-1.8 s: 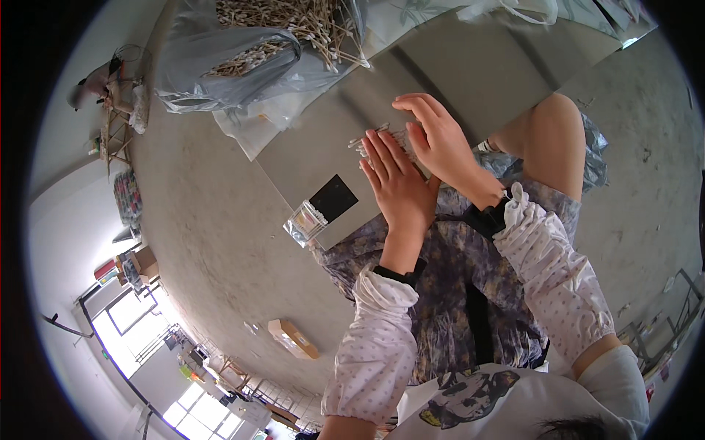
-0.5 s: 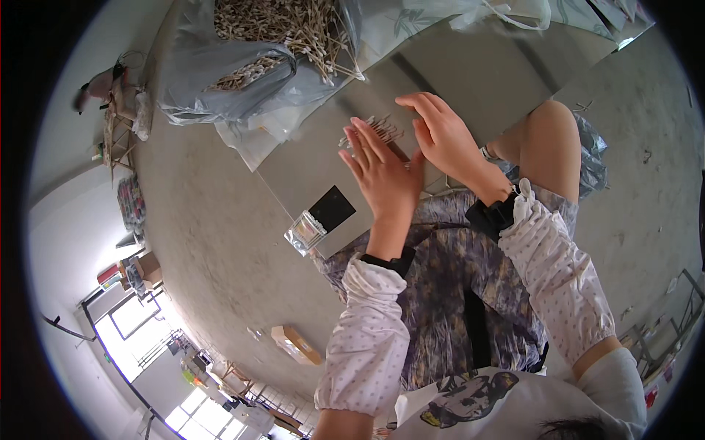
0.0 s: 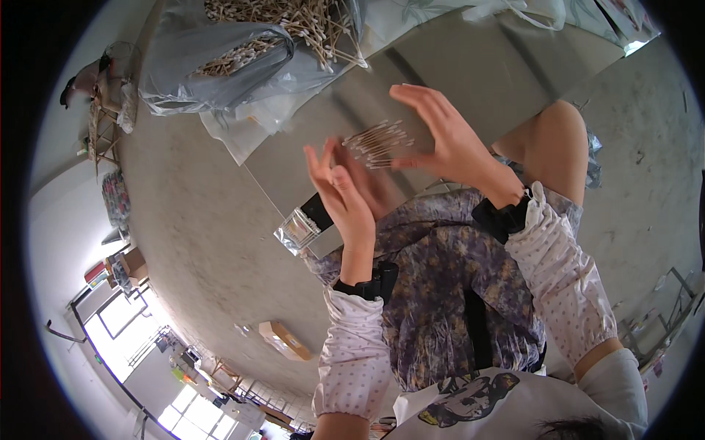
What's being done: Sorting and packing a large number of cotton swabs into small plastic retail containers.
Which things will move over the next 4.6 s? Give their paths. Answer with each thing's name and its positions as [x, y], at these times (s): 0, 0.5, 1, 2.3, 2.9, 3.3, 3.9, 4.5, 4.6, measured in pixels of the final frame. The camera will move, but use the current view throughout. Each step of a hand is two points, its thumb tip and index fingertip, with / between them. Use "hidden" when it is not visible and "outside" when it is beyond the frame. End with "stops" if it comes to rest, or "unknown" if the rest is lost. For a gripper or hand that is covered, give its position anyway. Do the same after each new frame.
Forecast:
bunch of cotton swabs: [377, 144] [377, 144] [389, 143] hidden [393, 147] stops
left hand: [344, 165]/[311, 144] [303, 161]/[300, 135] [325, 158]/[326, 125] unknown
right hand: [405, 141]/[399, 94] [396, 129]/[399, 80] [426, 92]/[392, 81] [434, 134]/[429, 145] [430, 130]/[422, 143] [431, 129]/[420, 140] [428, 124]/[418, 134] [423, 120]/[412, 129] [421, 121]/[413, 131]

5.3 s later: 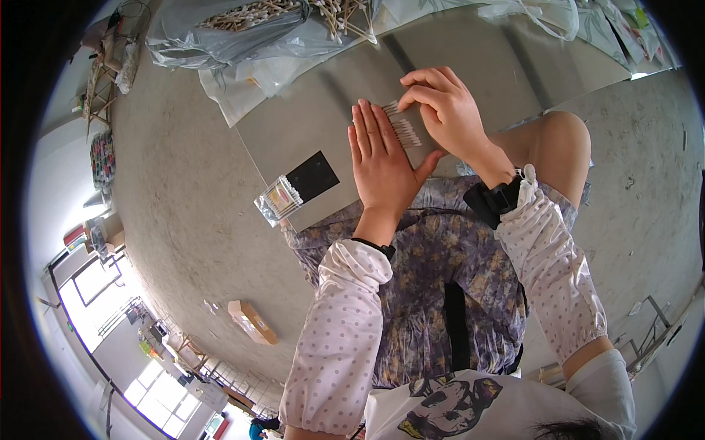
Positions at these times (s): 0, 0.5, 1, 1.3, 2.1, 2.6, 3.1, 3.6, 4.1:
bunch of cotton swabs: [394, 128] [395, 128] [386, 130] [387, 130] [354, 154] [340, 161] [334, 164] [343, 161] [332, 165]
small clear plastic swab packet: [278, 200] [278, 200] [278, 200] [278, 200] [278, 200] [278, 200] [278, 200] [278, 200] [307, 182]
right hand: [423, 99]/[409, 104] [417, 99]/[407, 104] [423, 59]/[417, 50] [432, 86]/[409, 74] [349, 122]/[332, 94] [335, 131]/[313, 106] [331, 135]/[311, 111] [333, 133]/[312, 108] [321, 136]/[302, 112]

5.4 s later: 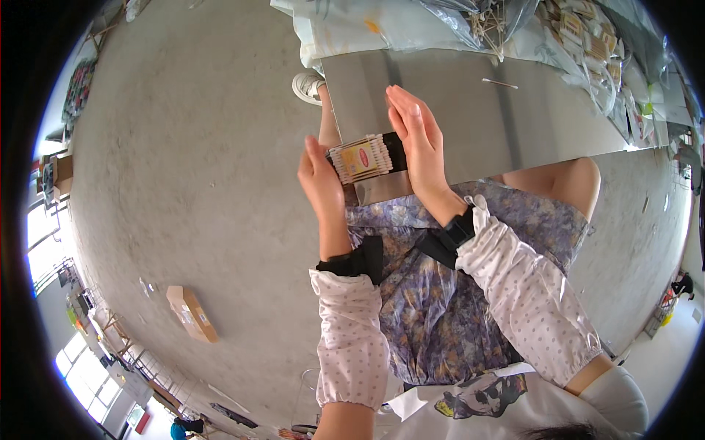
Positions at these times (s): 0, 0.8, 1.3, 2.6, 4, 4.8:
bunch of cotton swabs: hidden hidden hidden [503, 102] [516, 98] [494, 91]
left hand: [313, 135]/[335, 154] [435, 80]/[428, 63] [466, 29]/[442, 17] [507, 83]/[505, 76] [537, 253]/[543, 244] [485, 135]/[443, 64]
right hand: [412, 104]/[391, 90] [513, 122]/[513, 89] [488, 117]/[482, 96] [536, 89]/[524, 86] [560, 231]/[543, 233] [573, 155]/[579, 132]

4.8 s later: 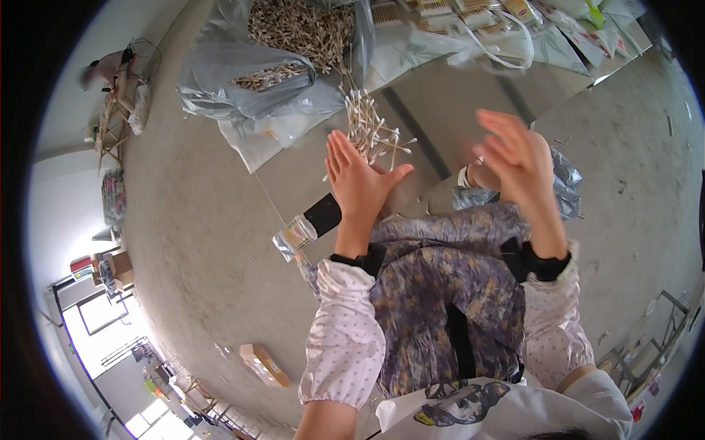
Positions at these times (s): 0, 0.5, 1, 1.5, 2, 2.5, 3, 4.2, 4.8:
bunch of cotton swabs: [369, 137] [390, 139] [389, 139] [380, 158] [369, 168] [381, 163] [390, 159] [392, 156] [376, 148]
loose cluster of cotton swabs: hidden [408, 98] [413, 99] [428, 94] [424, 98] stops
left hand: [407, 167]/[334, 132] [399, 161]/[369, 114] [370, 161]/[369, 148] [358, 177]/[358, 167] [343, 194]/[338, 182] [370, 166]/[368, 160] [372, 182]/[369, 175] [421, 166]/[369, 140] [410, 162]/[350, 140]
right hand: [482, 149]/[486, 117] [415, 150]/[392, 111] [407, 139]/[393, 128] [413, 126]/[400, 111] [392, 165]/[383, 156] [394, 171]/[380, 156] [417, 147]/[413, 145] [415, 136]/[410, 126] [407, 137]/[400, 128]

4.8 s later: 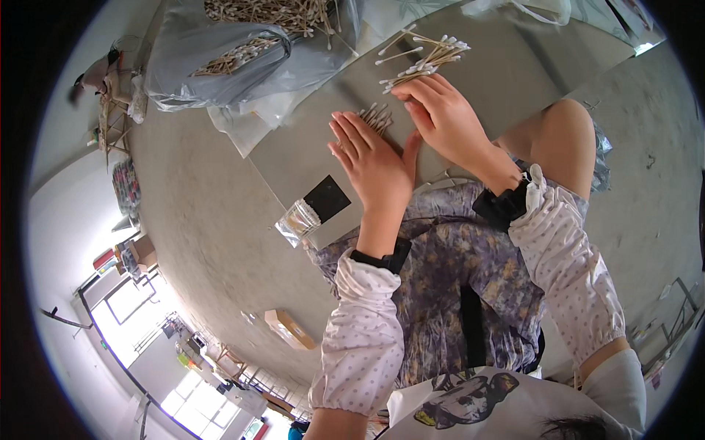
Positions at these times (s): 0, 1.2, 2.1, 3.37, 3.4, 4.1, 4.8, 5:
bunch of cotton swabs: [370, 122] [357, 123] [374, 144] [369, 142] [369, 142] [369, 142] [380, 149] [382, 148]
left hand: [415, 131]/[341, 112] [412, 131]/[343, 101] [380, 152]/[325, 127] [311, 165]/[298, 141] [313, 163]/[301, 139] [311, 177]/[287, 152] [435, 166]/[358, 131] [437, 165]/[361, 130]
right hand: [409, 104]/[398, 94] [413, 109]/[397, 100] [408, 116]/[399, 95] [404, 91]/[384, 71] [401, 92]/[380, 73] [425, 88]/[394, 73] [418, 122]/[413, 132] [417, 134]/[421, 141]

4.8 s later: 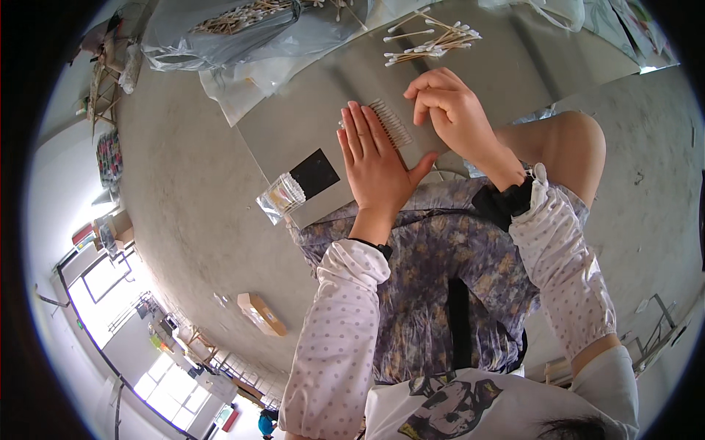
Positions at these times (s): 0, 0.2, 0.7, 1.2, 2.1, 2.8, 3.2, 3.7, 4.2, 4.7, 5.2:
bunch of cotton swabs: [381, 128] [383, 127] [383, 128] [385, 127] [386, 128] [387, 128] [387, 128] [394, 133] [379, 136] [341, 151] [326, 163]
right hand: [424, 104]/[418, 113] [421, 117]/[425, 125] [419, 125]/[421, 132] [421, 117]/[416, 126] [420, 108]/[413, 117] [413, 100]/[406, 109] [409, 102]/[405, 111] [390, 102]/[387, 104] [384, 87]/[382, 63] [344, 118]/[328, 90] [333, 129]/[313, 104]

